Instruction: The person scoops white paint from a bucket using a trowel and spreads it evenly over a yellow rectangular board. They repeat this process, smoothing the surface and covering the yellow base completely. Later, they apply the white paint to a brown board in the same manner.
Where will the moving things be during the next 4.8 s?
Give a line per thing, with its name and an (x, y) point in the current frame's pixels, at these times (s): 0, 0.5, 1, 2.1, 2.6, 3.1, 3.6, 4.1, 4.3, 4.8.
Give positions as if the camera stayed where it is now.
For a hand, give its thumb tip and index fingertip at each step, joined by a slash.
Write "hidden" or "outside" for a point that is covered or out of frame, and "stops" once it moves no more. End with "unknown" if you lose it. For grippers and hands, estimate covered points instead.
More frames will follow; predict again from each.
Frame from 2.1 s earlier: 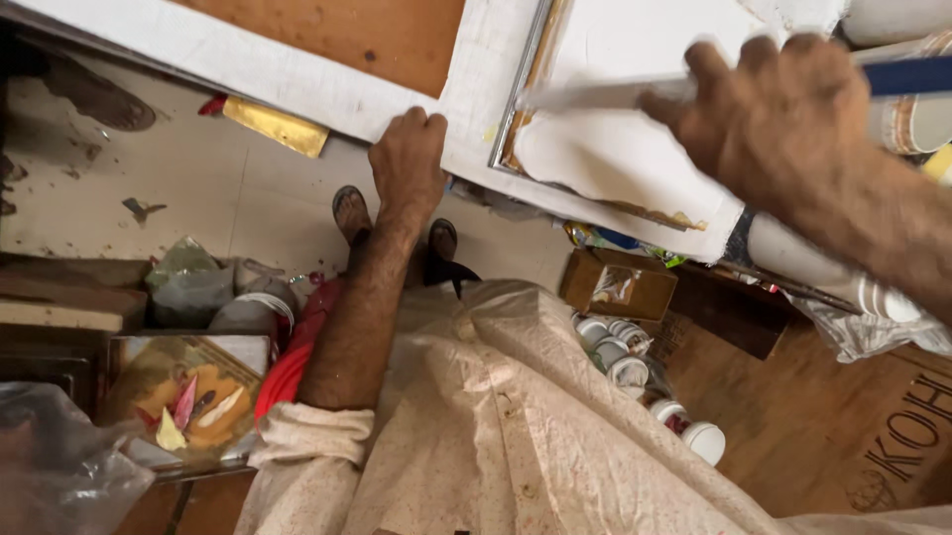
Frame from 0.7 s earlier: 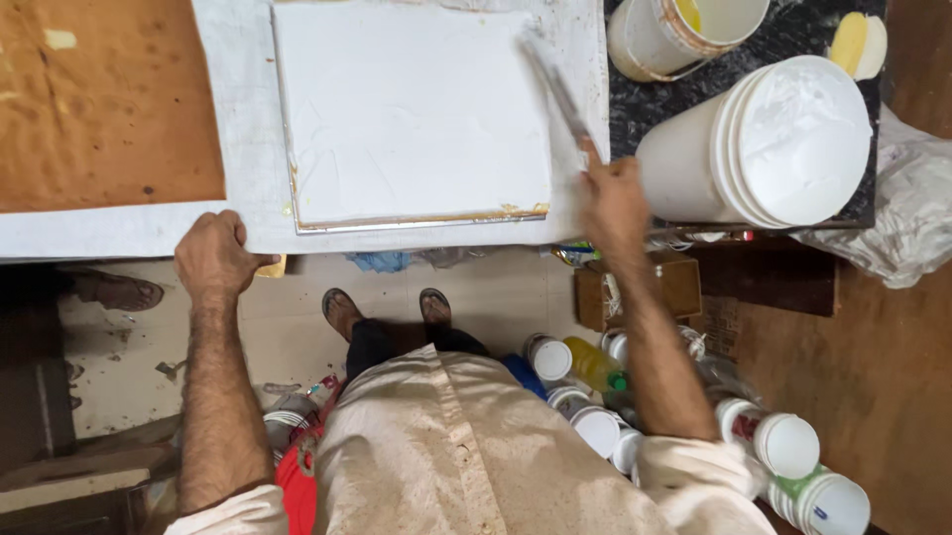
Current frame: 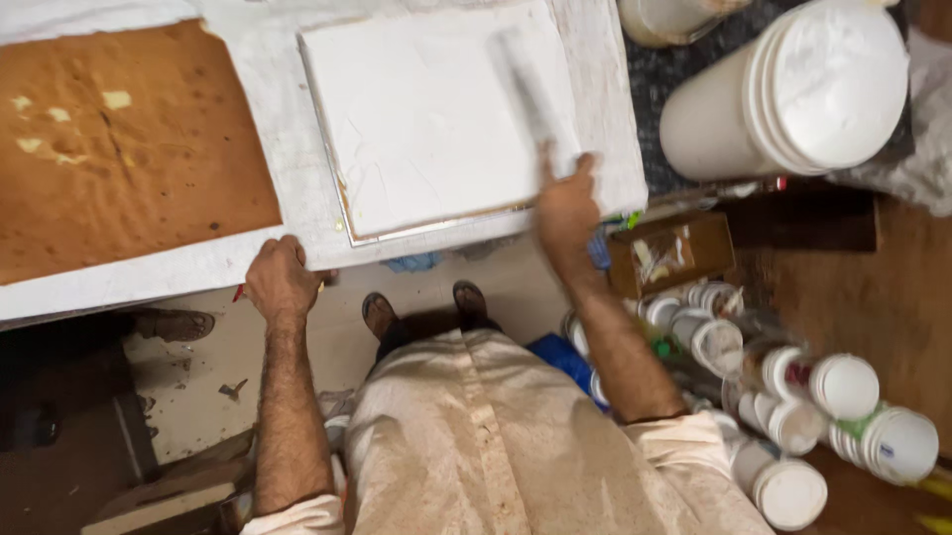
long metal spatula with blue handle: (538, 126) (567, 251) (387, 241) (526, 219) (600, 184) (543, 211) (454, 232) (502, 125) (455, 178) (538, 121)
right hand: (551, 168)/(561, 151) (557, 301)/(569, 272) (422, 301)/(414, 260) (536, 291)/(537, 272) (607, 240)/(611, 208) (540, 281)/(539, 250) (523, 257)/(484, 242) (533, 179)/(512, 147) (483, 241)/(473, 210) (537, 184)/(539, 153)

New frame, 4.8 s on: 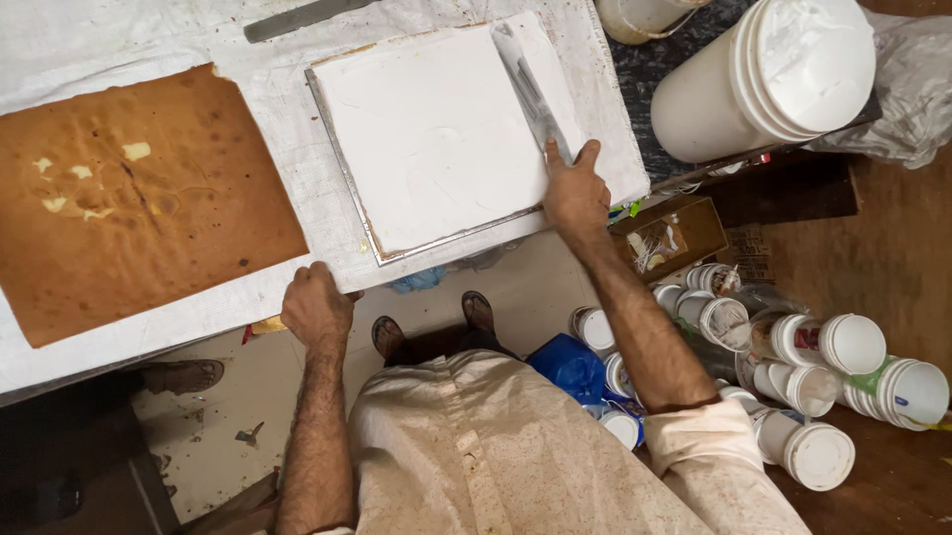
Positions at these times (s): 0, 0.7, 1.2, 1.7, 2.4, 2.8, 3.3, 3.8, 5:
long metal spatula with blue handle: (541, 122) (527, 139) (484, 141) (434, 158) (585, 135) (470, 166) (583, 172) (434, 258) (635, 162)
right hand: (548, 181)/(545, 151) (558, 173)/(554, 167) (523, 191)/(522, 179) (459, 205)/(452, 185) (593, 194)/(596, 170) (495, 227)/(491, 199) (584, 242)/(586, 213) (492, 301)/(478, 272) (641, 223)/(647, 194)

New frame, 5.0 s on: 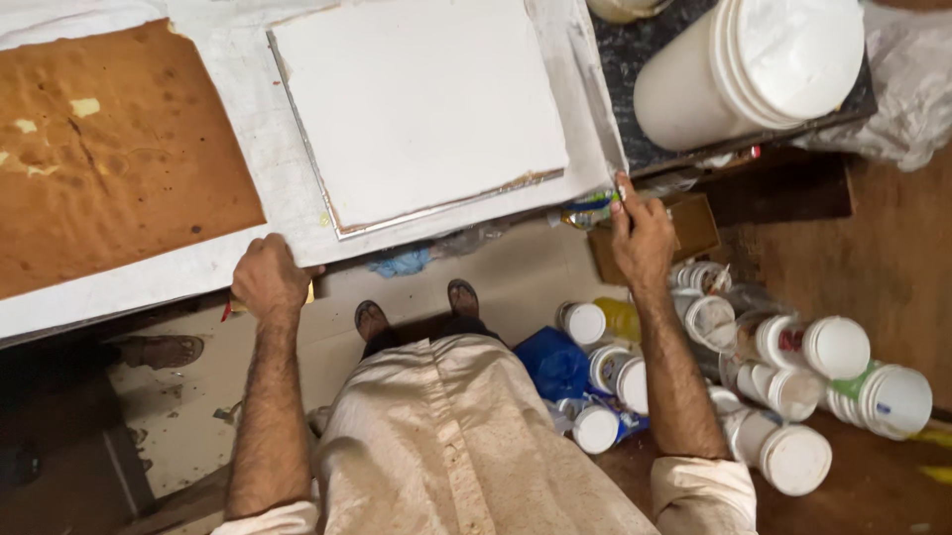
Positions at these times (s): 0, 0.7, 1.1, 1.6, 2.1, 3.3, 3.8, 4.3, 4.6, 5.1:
long metal spatula with blue handle: (608, 141) (572, 70) (572, 104) (631, 198) (689, 118) outside (410, 152) (548, 104) (689, 128) (567, 142)
left hand: (321, 269)/(284, 259) (314, 268)/(283, 268) (318, 272)/(282, 273) (315, 272)/(281, 269) (375, 387)/(369, 244) (316, 270)/(275, 259) (315, 270)/(276, 258) (322, 269)/(281, 269) (315, 272)/(275, 267) (313, 274)/(272, 271)
right hand: (613, 206)/(620, 176) (590, 125)/(589, 98) (612, 151)/(604, 136) (654, 233)/(637, 243) (683, 185)/(671, 181) outside (401, 180)/(381, 156) (554, 118)/(540, 110) (744, 125)/(703, 116) (588, 206)/(587, 175)

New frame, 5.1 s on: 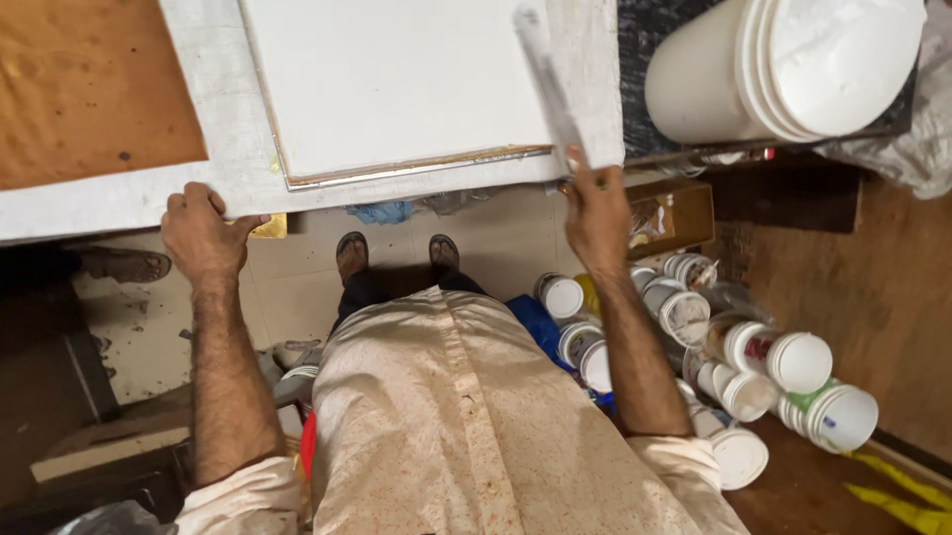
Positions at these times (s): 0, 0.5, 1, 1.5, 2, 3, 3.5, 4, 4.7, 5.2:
long metal spatula with blue handle: (559, 116) (557, 206) (437, 215) (399, 109) (567, 73) (553, 34) (597, 31) (496, 173) (350, 73) (363, 203)
right hand: (570, 192)/(575, 157) (544, 273)/(554, 241) (443, 282)/(444, 245) (439, 189)/(433, 180) (603, 141)/(591, 109) (551, 19)/(548, 15) (610, 87)/(610, 59) (554, 217)/(541, 192) (378, 137)/(385, 105) (418, 247)/(430, 245)

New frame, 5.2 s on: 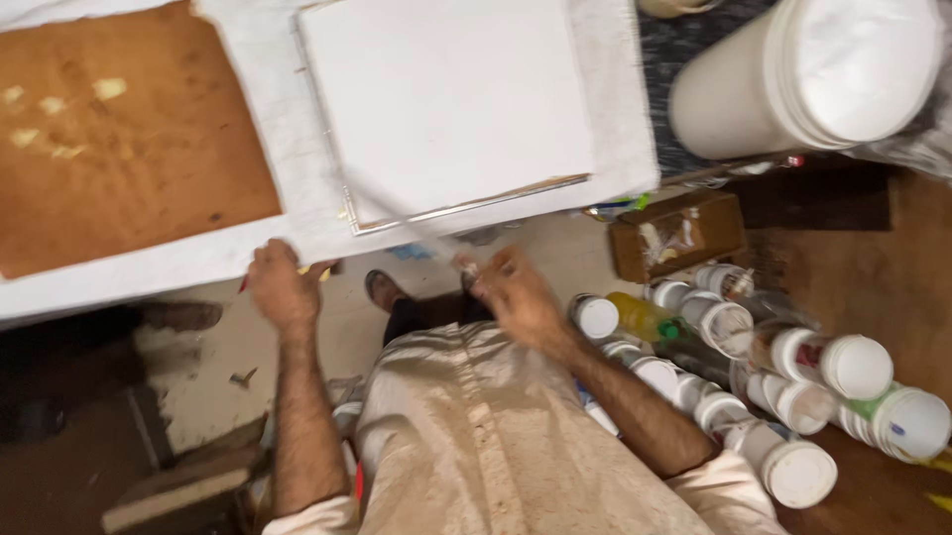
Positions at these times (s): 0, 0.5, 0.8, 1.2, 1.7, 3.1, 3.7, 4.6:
long metal spatula with blue handle: (431, 242) outside outside outside (774, 291) (550, 205) (283, 237) (187, 215)
large white bucket of white cream: (803, 74) (803, 74) (795, 65) (772, 141) (787, 152) (686, 120) stops
left hand: (329, 268)/(291, 265) (450, 220)/(434, 225) (791, 82)/(725, 84) (868, 127)/(848, 69) (884, 162)/(851, 102) (187, 222)/(161, 219) (4, 223)/outside outside
right hand: (484, 278)/(493, 276) outside outside outside (814, 316)/(792, 322) (555, 287)/(543, 280) (295, 303)/(300, 283) (223, 283)/(222, 259)

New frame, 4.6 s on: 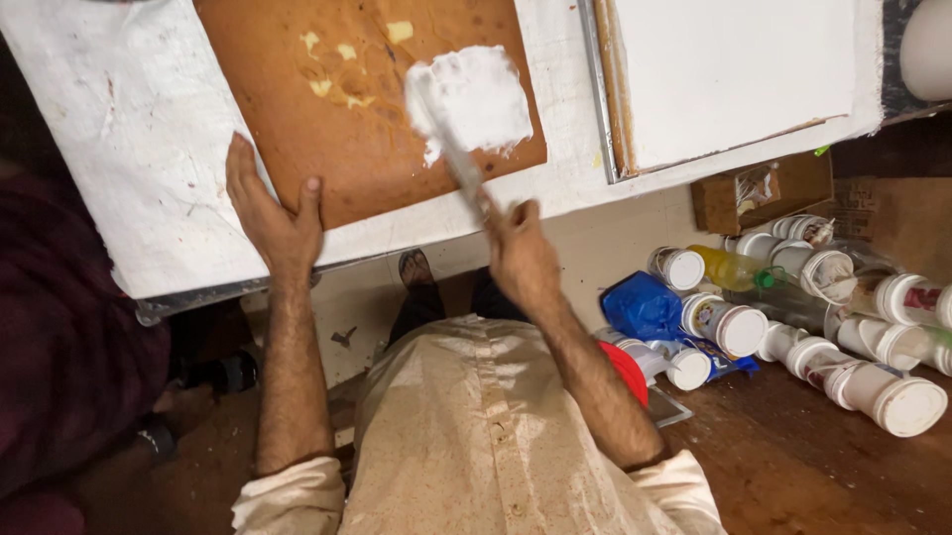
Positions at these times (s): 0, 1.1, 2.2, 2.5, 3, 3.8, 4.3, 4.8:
long metal spatula with blue handle: (463, 166) (451, 72) (471, 125) (493, 179) (459, 192) (416, 95) (446, 200) outside
left hand: (314, 175)/(243, 142) (318, 176)/(248, 144) (306, 176)/(251, 142) (307, 175)/(251, 141) (307, 172)/(254, 138) (310, 172)/(256, 136) (307, 171)/(254, 138) (360, 162)/(308, 150)
right hand: (500, 234)/(493, 211) (466, 151)/(461, 102) (491, 185)/(481, 152) (516, 235)/(507, 204) (500, 245)/(489, 218) (451, 151)/(435, 113) (487, 250)/(474, 222) outside

